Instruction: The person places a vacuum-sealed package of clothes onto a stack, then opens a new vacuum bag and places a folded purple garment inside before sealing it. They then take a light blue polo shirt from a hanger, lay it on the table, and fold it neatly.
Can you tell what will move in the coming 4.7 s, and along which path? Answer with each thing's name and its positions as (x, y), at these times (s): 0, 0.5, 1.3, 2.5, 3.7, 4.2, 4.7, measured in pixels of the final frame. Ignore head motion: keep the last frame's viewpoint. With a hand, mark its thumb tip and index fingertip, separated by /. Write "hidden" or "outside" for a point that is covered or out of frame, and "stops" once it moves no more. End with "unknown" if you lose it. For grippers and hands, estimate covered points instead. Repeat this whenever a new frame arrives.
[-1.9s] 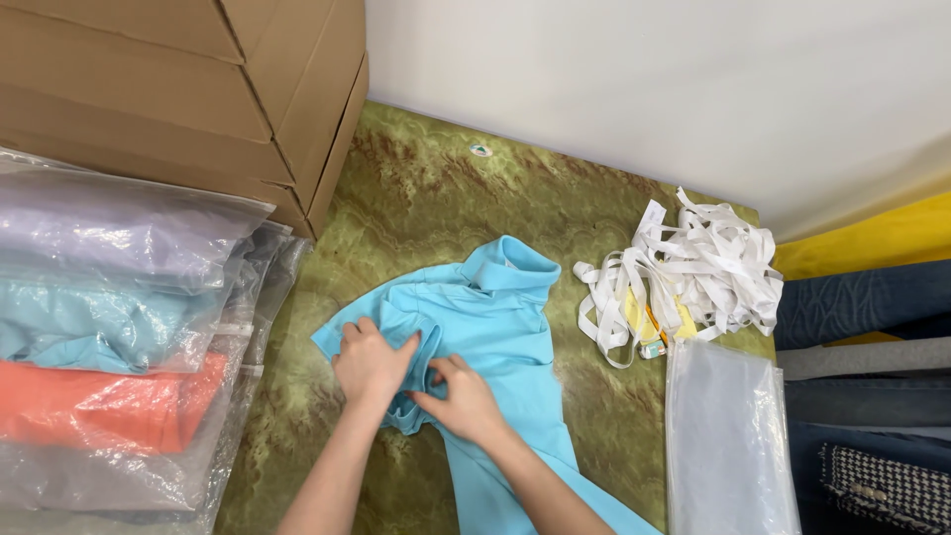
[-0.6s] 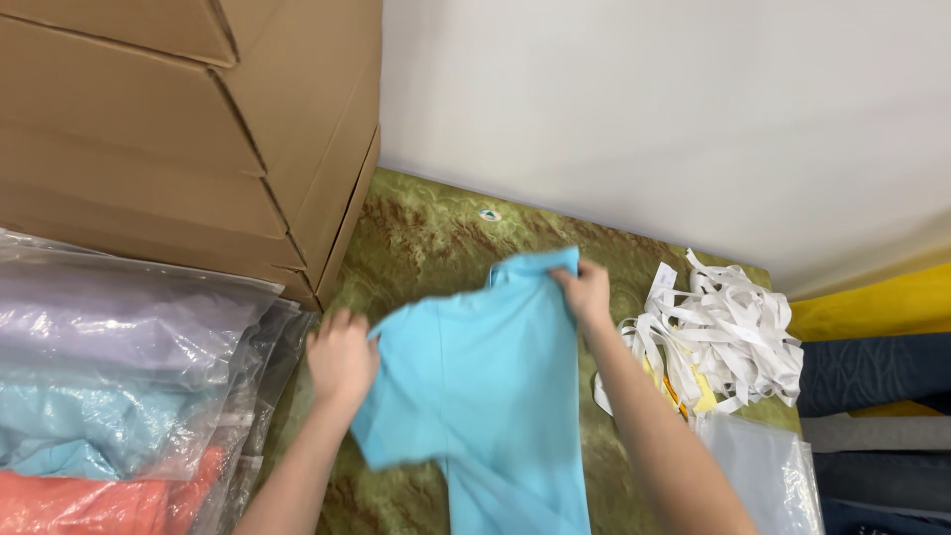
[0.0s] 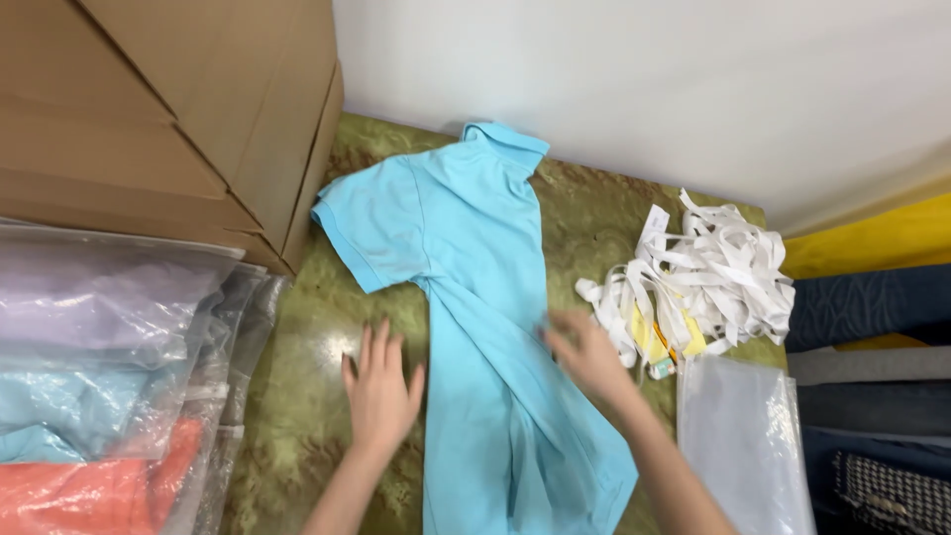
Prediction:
light blue polo shirt: (483, 327) (494, 369) (500, 434) (477, 418) (478, 294) (480, 297) (471, 326)
left hand: (420, 366)/(401, 337) (449, 452)/(432, 411) outside (393, 480)/(373, 469) (366, 240)/(339, 247) (377, 235)/(353, 241) (421, 235)/(409, 234)
right hand: (540, 331)/(545, 318) (588, 460)/(605, 466) outside (528, 431)/(536, 401) (521, 173)/(542, 165) (534, 208)/(538, 200) (476, 320)/(491, 304)

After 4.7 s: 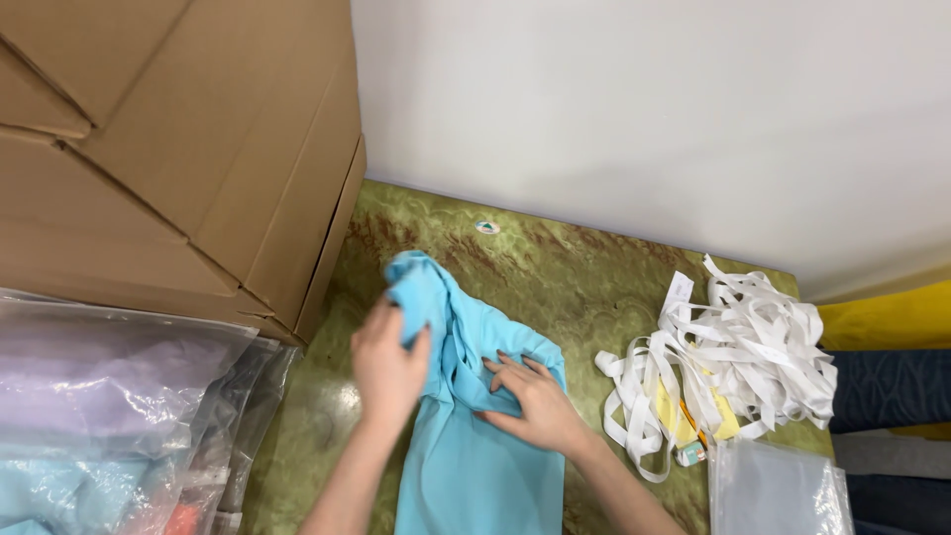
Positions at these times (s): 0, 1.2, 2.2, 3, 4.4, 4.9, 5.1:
light blue polo shirt: (475, 424) (486, 412) (482, 411) (482, 423) (463, 501) outside outside
left hand: (425, 326)/(414, 325) (473, 329)/(443, 297) (452, 294)/(463, 282) (453, 344)/(472, 306) (432, 429)/(442, 421) outside/(431, 486) (447, 534)/(434, 496)
right hand: (480, 416)/(497, 397) (524, 342)/(550, 309) (524, 318)/(541, 299) (533, 342)/(541, 308) (498, 463)/(515, 441) (486, 526)/(482, 482) outside/(483, 488)

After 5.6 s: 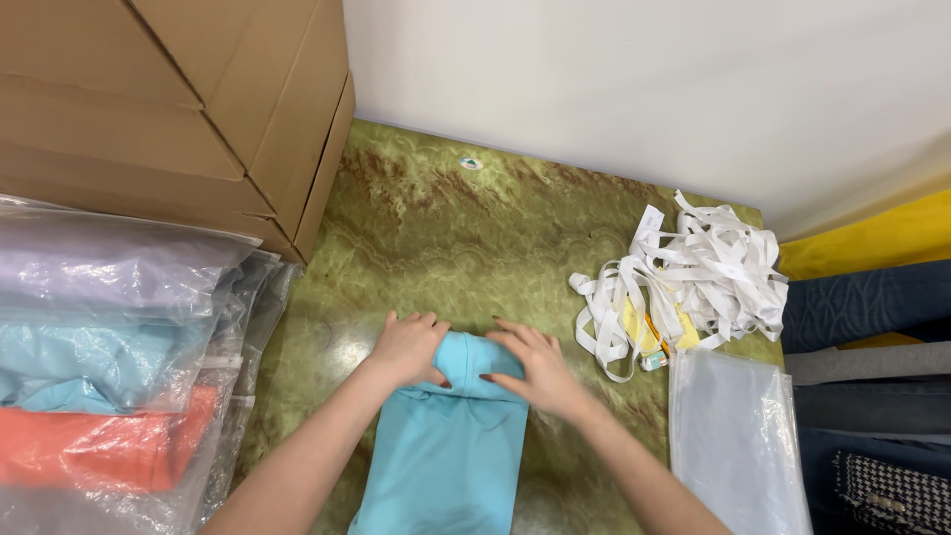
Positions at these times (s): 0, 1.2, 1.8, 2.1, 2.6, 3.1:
light blue polo shirt: (453, 416) (449, 366) (439, 366) (441, 366) (446, 358) (424, 377)
left hand: (442, 386)/(445, 331) (433, 361)/(441, 315) (427, 334)/(442, 278) (425, 336)/(439, 289) (413, 340)/(428, 311) (385, 414)/(400, 371)
right hand: (487, 380)/(484, 339) (473, 359)/(478, 335) (471, 336)/(480, 310) (465, 340)/(467, 293) (468, 354)/(472, 319) (413, 412)/(432, 390)

